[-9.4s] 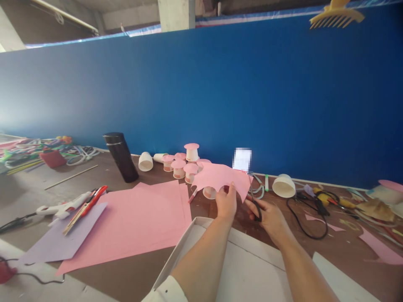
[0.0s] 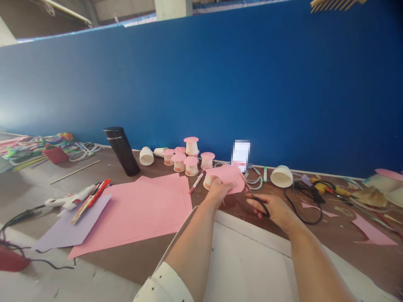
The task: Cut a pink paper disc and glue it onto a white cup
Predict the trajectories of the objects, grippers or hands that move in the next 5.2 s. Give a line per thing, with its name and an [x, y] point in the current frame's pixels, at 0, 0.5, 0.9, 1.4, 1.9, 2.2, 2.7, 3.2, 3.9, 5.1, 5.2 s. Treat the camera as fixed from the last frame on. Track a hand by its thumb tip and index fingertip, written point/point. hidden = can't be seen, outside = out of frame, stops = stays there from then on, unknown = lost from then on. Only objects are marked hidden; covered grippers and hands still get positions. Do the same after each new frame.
pink paper piece: hidden [229, 176] [232, 173] [236, 168] [224, 170] [223, 171] [225, 172] [225, 173] [225, 172] [227, 173] hidden
black-handled scissors: [254, 198] [254, 198] [255, 198] [257, 194] [240, 198] [239, 197] [241, 195] [242, 195] stops
right hand: [247, 200]/[244, 195] [248, 199]/[245, 195] [247, 199]/[244, 195] [247, 189]/[245, 187] [233, 194]/[231, 190] [232, 194]/[229, 191] [234, 193]/[232, 190] [234, 193]/[232, 191] [235, 194]/[234, 189] [234, 190]/[232, 191] [234, 190]/[232, 191]

